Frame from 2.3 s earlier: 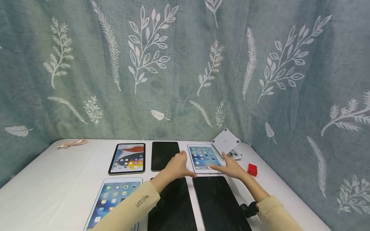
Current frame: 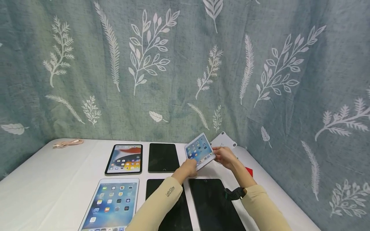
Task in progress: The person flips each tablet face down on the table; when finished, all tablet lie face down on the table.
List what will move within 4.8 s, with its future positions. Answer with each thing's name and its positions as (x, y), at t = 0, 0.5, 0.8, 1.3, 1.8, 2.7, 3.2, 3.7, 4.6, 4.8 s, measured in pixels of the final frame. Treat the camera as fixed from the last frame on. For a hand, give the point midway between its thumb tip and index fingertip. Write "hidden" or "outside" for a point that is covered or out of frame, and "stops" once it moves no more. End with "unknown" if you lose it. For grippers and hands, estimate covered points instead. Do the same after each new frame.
small white and gold tablet: (199, 151) (203, 151) (201, 152) (193, 153) (192, 154) (198, 158) (199, 161) stops
right hand: (215, 149) (213, 145) (209, 146) (200, 159) (201, 164) (211, 171) (212, 174) (212, 173) (192, 163) (187, 163)

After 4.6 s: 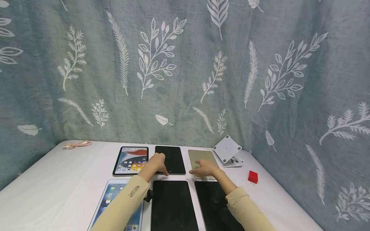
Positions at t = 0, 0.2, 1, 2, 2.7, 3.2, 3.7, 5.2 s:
small black and gray tablet: (169, 159) (169, 159) (170, 159) (170, 159) (175, 153) (180, 152) (179, 152) (167, 153)
left hand: (172, 167) (169, 169) (167, 168) (169, 168) (175, 169) (183, 169) (185, 167) (173, 150)
right hand: (198, 165) (192, 165) (186, 171) (186, 166) (190, 155) (194, 148) (192, 147) (176, 163)

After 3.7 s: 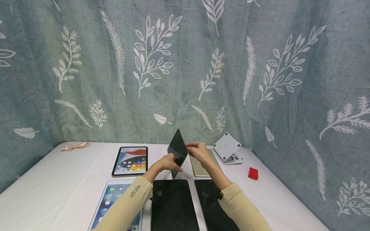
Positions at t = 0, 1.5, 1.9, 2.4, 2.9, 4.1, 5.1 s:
small black and gray tablet: (177, 151) (166, 152) (164, 152) (165, 155) (168, 157) (171, 161) (172, 161)
left hand: (184, 166) (171, 149) (166, 153) (164, 157) (166, 160) (167, 170) (131, 168)
right hand: (191, 146) (175, 162) (174, 164) (176, 167) (181, 168) (186, 170) (156, 166)

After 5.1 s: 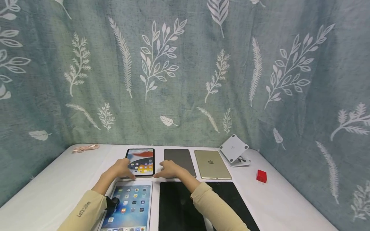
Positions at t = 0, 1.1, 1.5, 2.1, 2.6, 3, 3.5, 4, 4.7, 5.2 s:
gray tablet with thin black bezel: (140, 162) (138, 162) (138, 161) (141, 155) (142, 152) (140, 152) (135, 151) (131, 150) (127, 152) (134, 158)
left hand: (138, 170) (132, 171) (133, 171) (138, 170) (142, 169) (142, 168) (141, 156) (133, 150) (128, 154) (131, 163)
right hand: (163, 168) (154, 171) (156, 166) (158, 152) (156, 146) (150, 147) (141, 149) (135, 159) (137, 164) (143, 168)

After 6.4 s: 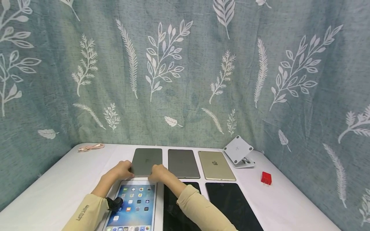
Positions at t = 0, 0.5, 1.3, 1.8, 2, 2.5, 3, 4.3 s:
large white and gold tablet: (132, 206) (132, 206) (133, 206) (133, 204) (133, 203) (132, 200) (138, 198) (136, 191)
left hand: (140, 172) (131, 185) (130, 199) unknown
right hand: (158, 175) (163, 178) (159, 192) (157, 184) (157, 182) (158, 174) (157, 168) (147, 172)

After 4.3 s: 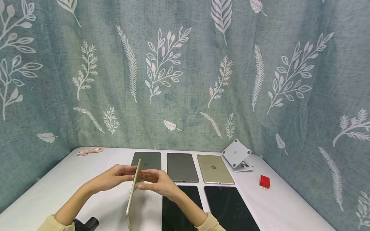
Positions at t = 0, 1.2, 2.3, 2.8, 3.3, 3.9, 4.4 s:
large white and gold tablet: (134, 194) (132, 207) (133, 211) stops
large black tablet: (184, 212) (184, 212) (184, 212) (184, 212) (184, 212) (185, 209) (192, 203)
left hand: (145, 169) (131, 191) (166, 194) (171, 197) (171, 201) (172, 198) (180, 198)
right hand: (146, 175) (154, 200) (176, 184) (195, 188) (198, 191) (200, 179) (204, 171)

